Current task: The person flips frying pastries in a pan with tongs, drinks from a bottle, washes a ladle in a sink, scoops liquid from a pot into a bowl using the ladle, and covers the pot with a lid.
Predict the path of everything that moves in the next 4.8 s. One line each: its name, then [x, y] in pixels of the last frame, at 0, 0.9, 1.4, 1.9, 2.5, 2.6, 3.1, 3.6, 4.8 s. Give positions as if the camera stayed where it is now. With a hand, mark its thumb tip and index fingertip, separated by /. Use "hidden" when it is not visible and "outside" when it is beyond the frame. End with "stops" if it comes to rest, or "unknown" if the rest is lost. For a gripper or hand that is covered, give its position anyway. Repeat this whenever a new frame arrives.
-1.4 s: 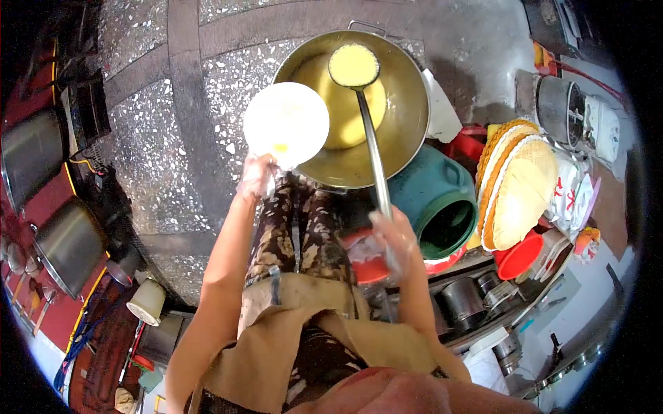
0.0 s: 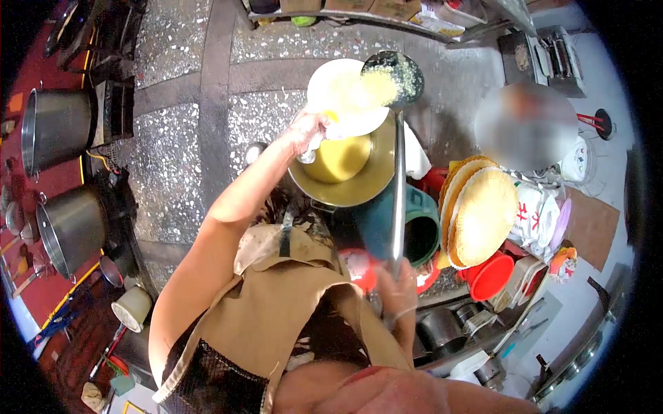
white bowl: [347, 97] outside outside hidden hidden hidden hidden hidden hidden
long-handled metal ladle: [400, 145] [357, 73] outside hidden hidden hidden outside [515, 18] [338, 158]
large round steel pot lid: hidden hidden outside outside outside outside outside outside [410, 39]
left hand: [328, 123]/[333, 105] [285, 23]/[297, 26] outside unknown
right hand: [378, 270]/[387, 267] [267, 209]/[282, 210] [374, 25]/[373, 40] outside outside outside outside outside [316, 145]/[314, 151]

